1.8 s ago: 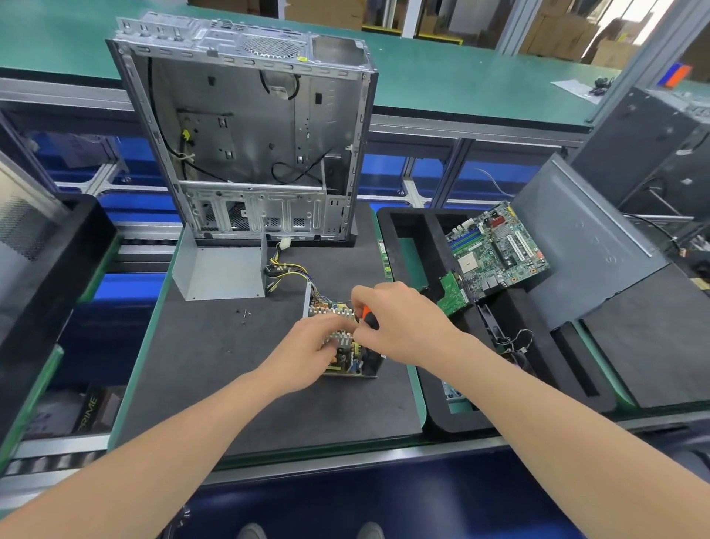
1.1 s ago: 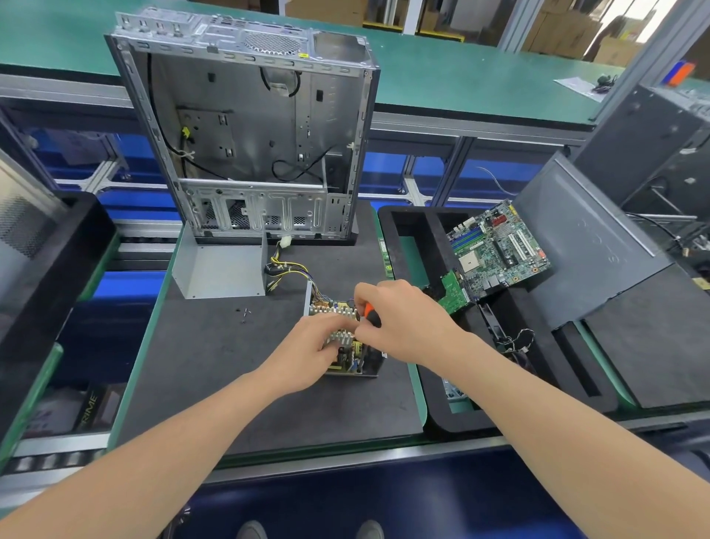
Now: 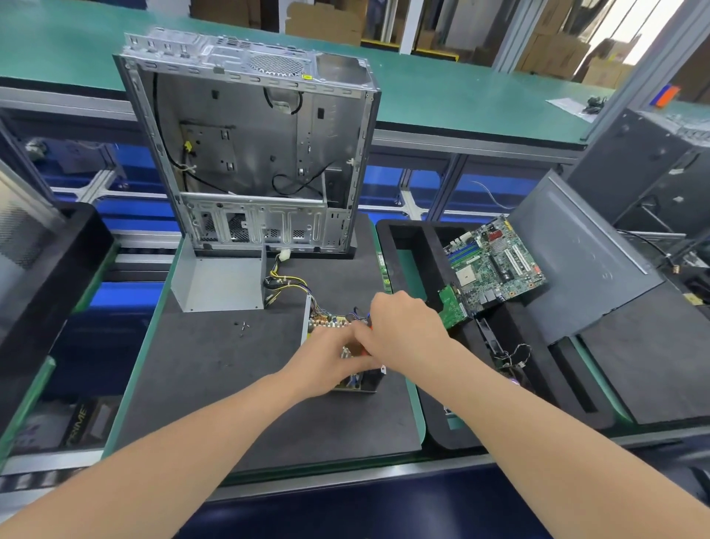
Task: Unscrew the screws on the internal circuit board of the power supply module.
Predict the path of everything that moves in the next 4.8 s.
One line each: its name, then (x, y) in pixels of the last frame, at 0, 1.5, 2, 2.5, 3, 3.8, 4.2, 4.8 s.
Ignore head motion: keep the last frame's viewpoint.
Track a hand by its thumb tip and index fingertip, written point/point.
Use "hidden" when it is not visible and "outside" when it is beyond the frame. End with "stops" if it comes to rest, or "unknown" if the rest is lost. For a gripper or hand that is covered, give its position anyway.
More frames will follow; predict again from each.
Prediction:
orange and black screwdriver: hidden (371, 332) (360, 316) (372, 323) (364, 326) (363, 334) (362, 337) (369, 323)
left hand: (381, 359)/(380, 356) (377, 357)/(375, 361) (375, 357)/(371, 359) (377, 356)/(373, 358) (372, 352)/(363, 354) (365, 360)/(365, 365) (374, 362)/(367, 359) (375, 353)/(368, 354)
right hand: (358, 318)/(383, 323) (362, 342)/(371, 334) (356, 325)/(367, 328) (364, 336)/(374, 321) (358, 332)/(362, 329) (360, 326)/(363, 324) (346, 336)/(355, 336) (365, 335)/(369, 329)

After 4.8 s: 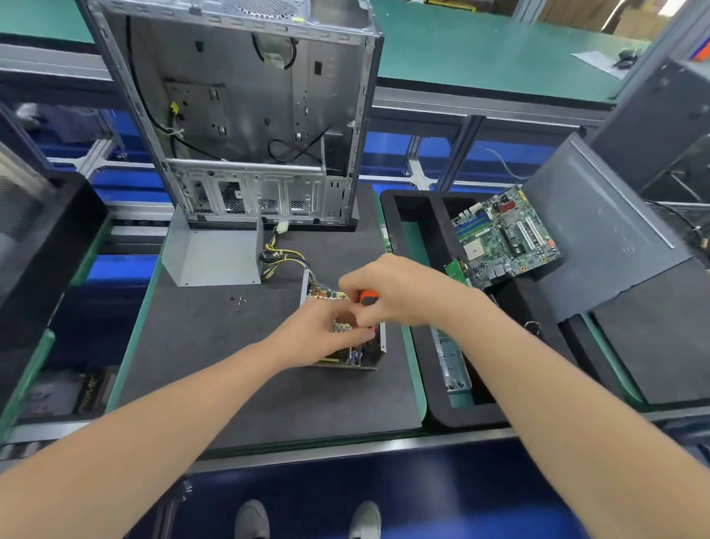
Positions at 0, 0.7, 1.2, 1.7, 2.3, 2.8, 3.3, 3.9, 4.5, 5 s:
orange and black screwdriver: (367, 299) (353, 299) (369, 313) (369, 304) (362, 306) stops
left hand: (374, 331)/(367, 332) (371, 337)/(363, 336) (375, 339)/(371, 333) (373, 342)/(373, 331) (374, 339)/(375, 335) (374, 337)/(370, 332) (373, 340)/(380, 330) (372, 337)/(375, 330) (372, 339)/(372, 325) (372, 345)/(370, 334)
right hand: (364, 312)/(368, 306) (344, 306)/(358, 299) (365, 331)/(360, 312) (365, 322)/(365, 308) (343, 296)/(375, 294) (371, 327)/(359, 310) (344, 292)/(380, 295) (363, 323)/(362, 309) (359, 309)/(366, 295) (352, 304)/(365, 296)

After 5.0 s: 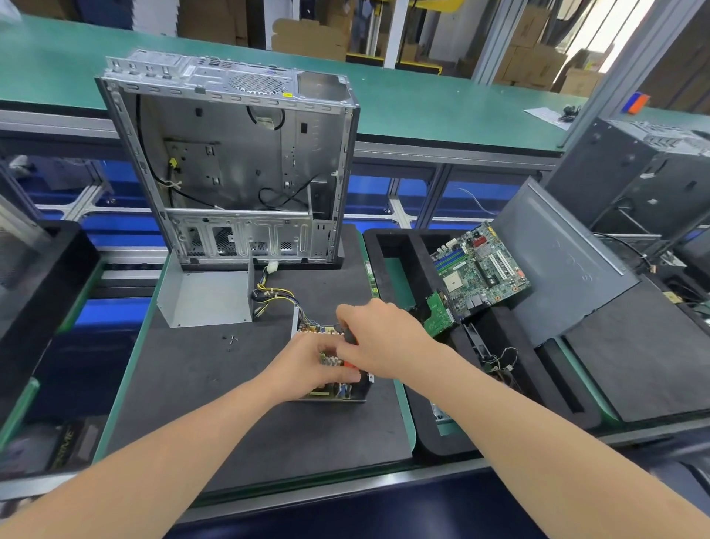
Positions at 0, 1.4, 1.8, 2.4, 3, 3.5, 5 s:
orange and black screwdriver: (348, 339) (346, 290) (316, 301) (342, 297) (372, 295) (393, 306) (367, 306)
open power supply module with circuit board: (333, 360) (333, 360) (333, 360) (333, 360) (316, 368) (307, 365) (302, 369)
left hand: (360, 376)/(358, 365) (294, 323)/(288, 329) (235, 379)/(233, 377) (289, 344)/(281, 335) (271, 337)/(298, 320) (330, 313)/(315, 317) (309, 317)/(331, 307)
right hand: (339, 337)/(352, 329) (345, 260)/(358, 262) (315, 277)/(328, 278) (343, 270)/(359, 274) (371, 268)/(386, 273) (393, 282)/(407, 286) (362, 284)/(378, 286)

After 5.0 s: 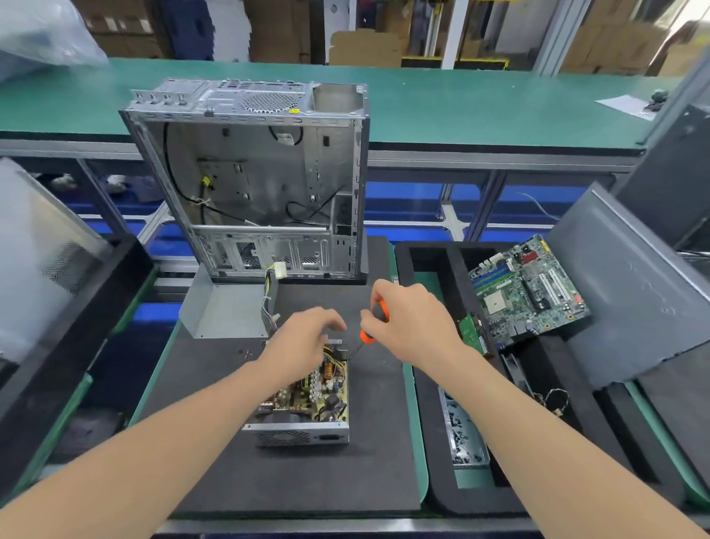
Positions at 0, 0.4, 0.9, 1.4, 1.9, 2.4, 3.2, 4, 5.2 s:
orange and black screwdriver: (368, 335) (354, 335) (350, 337) (349, 335) (350, 335) (351, 334) (331, 331) (340, 326) (341, 328)
left hand: (317, 339)/(340, 329) (309, 339)/(350, 340) (311, 340)/(353, 337) (312, 339)/(353, 335) (313, 336)/(354, 335) (317, 336)/(355, 335) (344, 342)/(338, 343) (351, 340)/(341, 345) (351, 339)/(340, 347)
right hand: (365, 310)/(382, 313) (349, 310)/(365, 311) (344, 311)/(359, 310) (342, 310)/(357, 309) (343, 310)/(356, 308) (343, 309)/(356, 307) (330, 298)/(342, 302) (337, 317)/(339, 315) (343, 328)/(339, 320)

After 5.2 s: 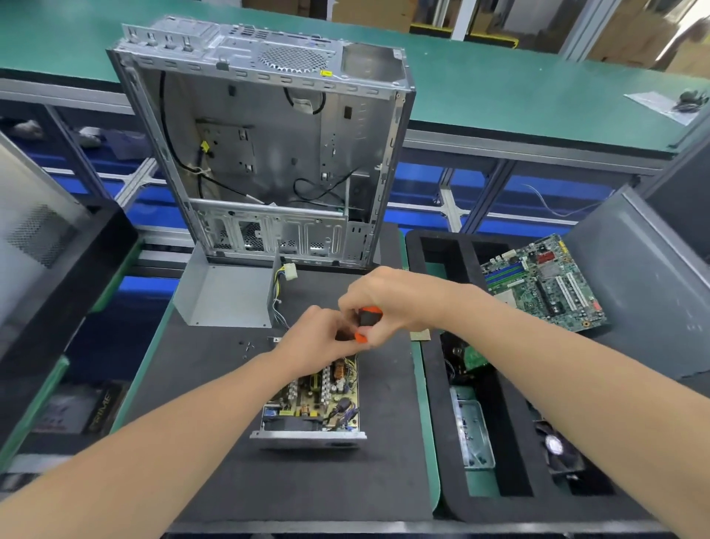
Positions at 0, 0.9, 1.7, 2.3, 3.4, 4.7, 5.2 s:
left hand: (368, 340)/(355, 347) (365, 337)/(351, 345) (368, 339)/(352, 351) (363, 337)/(337, 347) (364, 341)/(362, 339) (361, 340)/(357, 337) (372, 339)/(369, 331)
right hand: (366, 332)/(362, 323) (362, 330)/(354, 318) (367, 334)/(362, 326) (351, 289)/(361, 293) (367, 331)/(360, 319) (340, 292)/(374, 293) (370, 332)/(366, 323)

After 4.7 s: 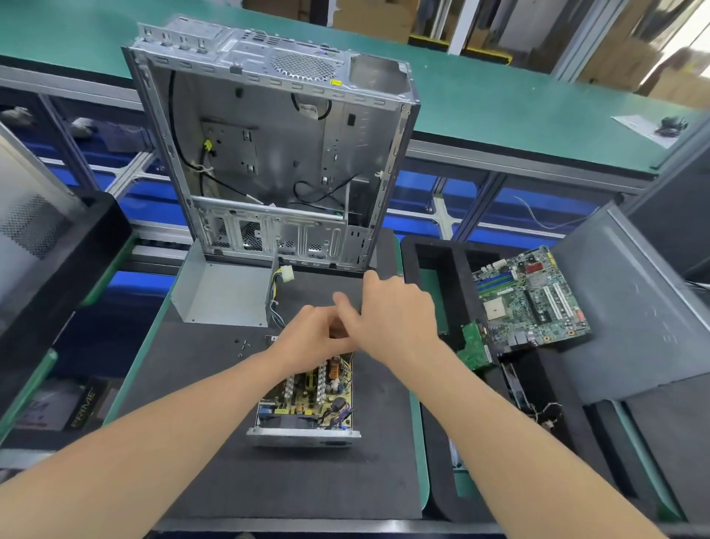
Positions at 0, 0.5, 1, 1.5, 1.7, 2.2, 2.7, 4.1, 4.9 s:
orange and black screwdriver: hidden (362, 326) (358, 325) (367, 324) (366, 309) (366, 335) (381, 329) (313, 341) (341, 352)
left hand: (358, 341)/(354, 338) (369, 340)/(367, 333) (369, 339)/(366, 330) (371, 339)/(365, 332) (370, 336)/(364, 330) (331, 345)/(365, 331) (342, 350)/(365, 341) (215, 372)/(211, 375) (240, 373)/(236, 354)
right hand: (341, 294)/(373, 295) (368, 334)/(364, 325) (348, 290)/(376, 295) (373, 335)/(366, 330) (343, 308)/(364, 291) (360, 318)/(372, 309) (379, 311)/(390, 302) (294, 305)/(311, 297) (332, 318)/(350, 315)

